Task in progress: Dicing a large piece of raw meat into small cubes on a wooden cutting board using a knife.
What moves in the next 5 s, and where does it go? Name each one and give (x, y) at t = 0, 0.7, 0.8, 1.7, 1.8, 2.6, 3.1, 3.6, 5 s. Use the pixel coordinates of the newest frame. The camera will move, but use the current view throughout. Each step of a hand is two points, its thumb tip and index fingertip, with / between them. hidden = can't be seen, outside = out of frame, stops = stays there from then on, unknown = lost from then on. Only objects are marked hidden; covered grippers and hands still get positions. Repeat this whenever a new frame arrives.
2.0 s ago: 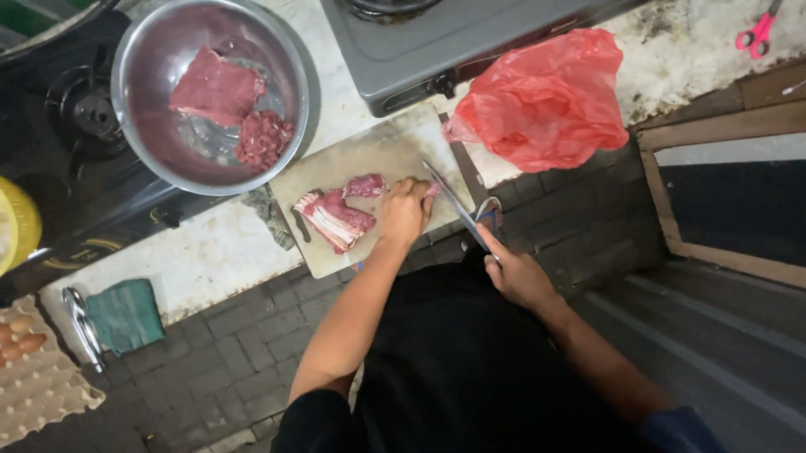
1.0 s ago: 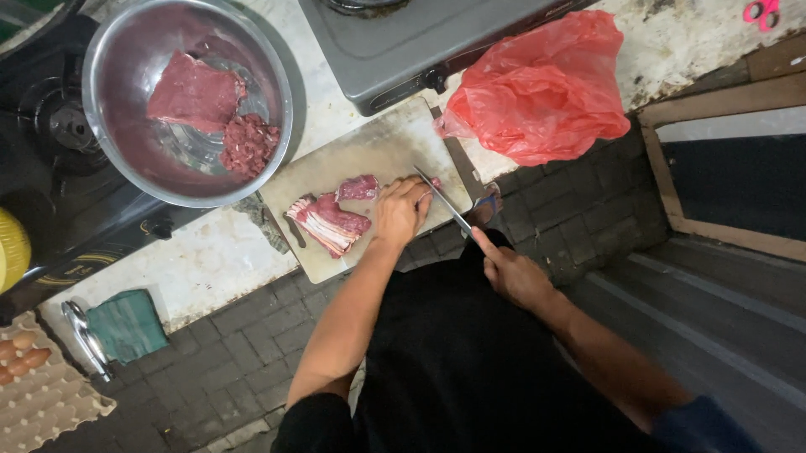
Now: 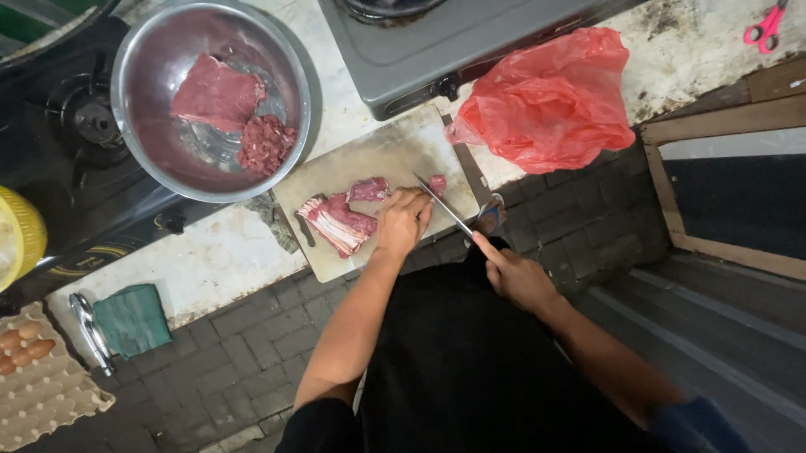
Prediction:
kitchen knife: (453, 215) (447, 209) (436, 196) (452, 192) (454, 201) (448, 209) (431, 184) (441, 211) (439, 181)
right hand: (491, 265)/(476, 232) (485, 259)/(469, 224) (475, 246)/(459, 213) (481, 240)/(471, 208) (484, 246)/(473, 214) (482, 256)/(468, 224) (463, 231)/(451, 201) (476, 259)/(461, 228) (462, 228)/(454, 194)

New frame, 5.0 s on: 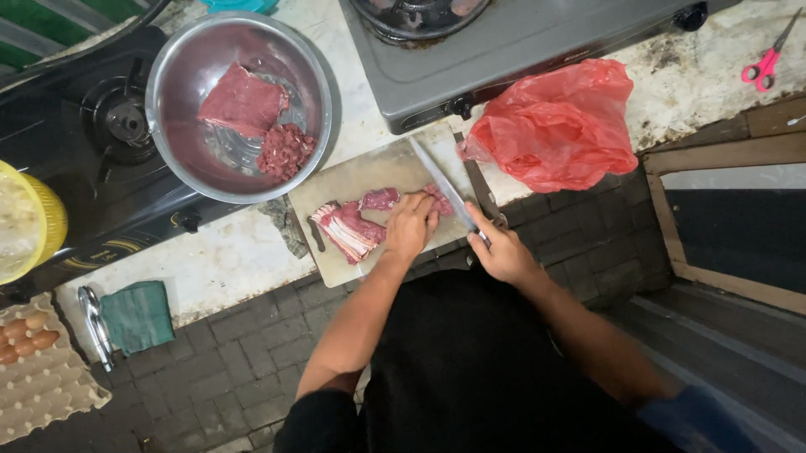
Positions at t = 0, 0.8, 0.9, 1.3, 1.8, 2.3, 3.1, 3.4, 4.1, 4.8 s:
kitchen knife: (451, 193) (448, 215) (446, 214) (430, 197) (437, 205) (449, 226) (437, 202) (443, 208) (431, 227) (424, 199)
raw meat strips: (437, 204) (426, 201) (424, 199) (425, 200) (425, 212) (420, 208) (420, 211) (421, 212) hidden hidden
left hand: (435, 211)/(436, 202) (433, 209)/(434, 206) (434, 208)/(434, 206) (432, 207)/(431, 206) (426, 217)/(425, 209) (427, 214)/(427, 211) (431, 212)/(430, 210) (425, 216)/(426, 211) (408, 210)/(410, 212) (415, 209)/(413, 210)
right hand: (472, 238)/(465, 205) (477, 264)/(465, 233) (478, 263)/(463, 232) (456, 240)/(444, 212) (464, 249)/(454, 218) (478, 275)/(467, 242) (462, 246)/(455, 215) (468, 254)/(461, 221) (454, 275)/(448, 241) (444, 245)/(440, 212)

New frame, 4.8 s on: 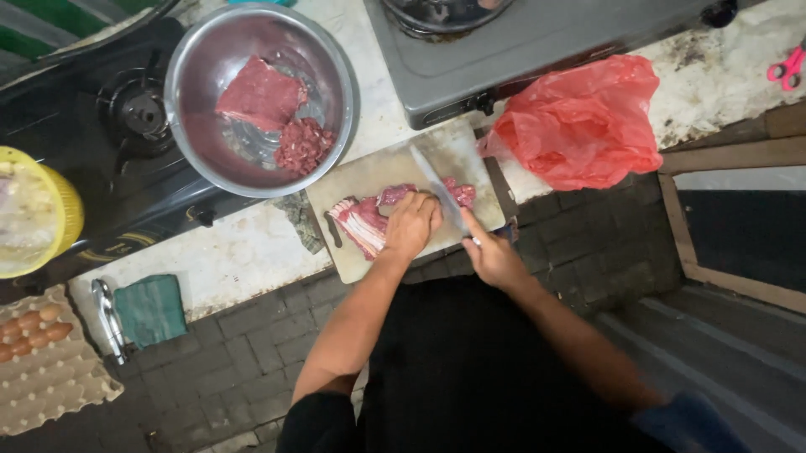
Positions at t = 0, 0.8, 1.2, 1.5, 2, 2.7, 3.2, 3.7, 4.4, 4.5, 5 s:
kitchen knife: (445, 196) (445, 217) (451, 218) (468, 201) (450, 222) (446, 204) (488, 201) (510, 226) (471, 214) (468, 211) (448, 207)
pile of diced meat: (461, 194) (461, 194) (461, 194) (461, 194) (461, 194) (461, 194) (461, 194) (461, 194) (453, 196) (453, 195) (440, 198)
small chunk of raw meat: (395, 194) (406, 197) (408, 202) (428, 200) (419, 212) (393, 198) (395, 206) stops
left hand: (435, 207)/(433, 208) (412, 204)/(407, 180) (411, 210)/(407, 204) (433, 197)/(435, 194) (425, 217)/(422, 213) (394, 208)/(399, 199) (457, 306)/(456, 287) (586, 373)/(580, 317) (454, 215)/(436, 170) (455, 212)/(442, 173) (441, 209)/(427, 180)
right hand: (465, 243)/(462, 210) (467, 268)/(462, 232) (471, 268)/(466, 232) (483, 258)/(483, 219) (476, 275)/(467, 243) (471, 255)/(465, 222) (504, 257)/(509, 224) (516, 262)/(521, 229) (490, 251)/(487, 226) (485, 248)/(482, 223) (466, 253)/(462, 220)

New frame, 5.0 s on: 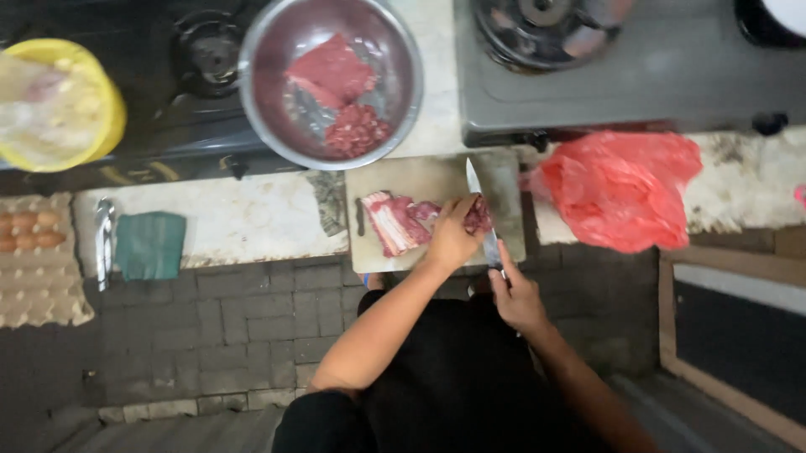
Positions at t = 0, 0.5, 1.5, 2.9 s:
kitchen knife: (486, 226) (405, 178) (475, 185) (500, 193)
pile of diced meat: (476, 216) (348, 118) hidden hidden
small chunk of raw meat: (426, 211) (426, 211) (442, 197) (456, 189)
left hand: (480, 227)/(475, 195) (358, 131)/(338, 107) (447, 202)/(449, 196) (471, 273)/(466, 267)
right hand: (493, 274)/(498, 242) (428, 237)/(422, 194) (509, 242)/(511, 219) outside

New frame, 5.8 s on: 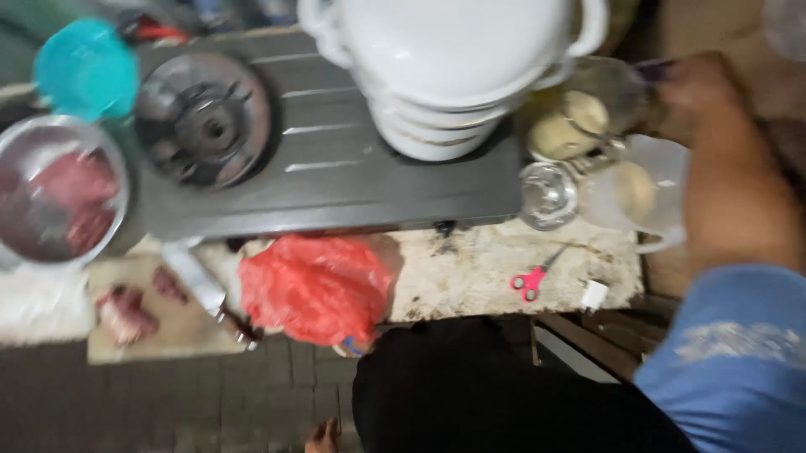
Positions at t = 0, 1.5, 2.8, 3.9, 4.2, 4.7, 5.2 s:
kitchen knife: (208, 291) (182, 287) (154, 340) (166, 335) (165, 331) (154, 300) (163, 330)
small chunk of raw meat: (170, 284) (163, 289) (166, 314) (171, 311) (173, 311) (171, 309) (152, 316)
left hand: (332, 414)/(340, 433) (172, 291)/(161, 285) (168, 326)/(171, 321) (174, 327)/(174, 320) (175, 324)/(179, 315) (174, 325)/(177, 313) (156, 329)/(152, 320)
right hand: (663, 92)/(674, 96) (218, 343)/(203, 307) (170, 389)/(164, 367) (180, 390)/(176, 363) (178, 383)/(172, 356) (170, 351)/(162, 325) (176, 385)/(176, 357)

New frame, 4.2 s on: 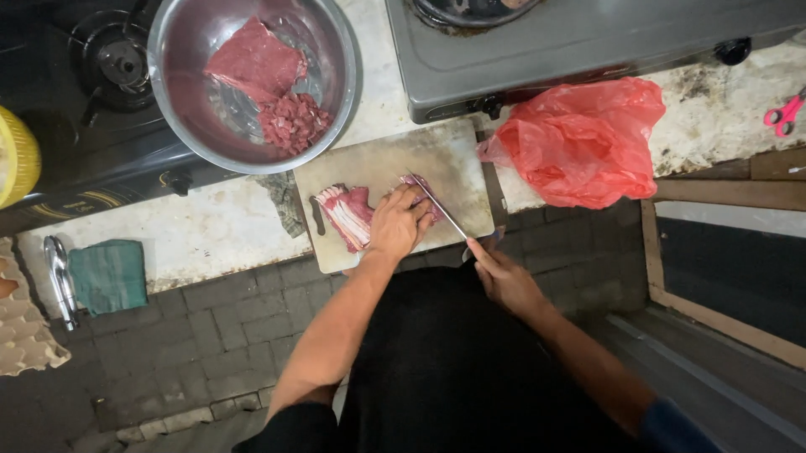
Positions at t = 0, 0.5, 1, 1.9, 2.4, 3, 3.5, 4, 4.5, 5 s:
kitchen knife: (447, 215) (422, 185) (451, 212) (434, 210) (439, 214) (425, 199) (442, 223) (440, 226) (407, 190) (476, 201)
left hand: (430, 214)/(428, 205) (429, 216)/(427, 204) (429, 217)/(426, 207) (426, 209)/(425, 210) (426, 212)/(419, 208) (430, 220)/(423, 212) (425, 220)/(423, 219) (424, 215)/(423, 214) (423, 216)/(420, 216) (422, 218)/(435, 187)
right hand: (474, 266)/(464, 239) (453, 236)/(441, 209) (483, 265)/(474, 238) (466, 255)/(455, 229) (472, 265)/(461, 238) (458, 250)/(446, 221) (474, 274)/(462, 246) (471, 273)/(461, 244) (441, 237)/(427, 211) (497, 254)/(495, 224)

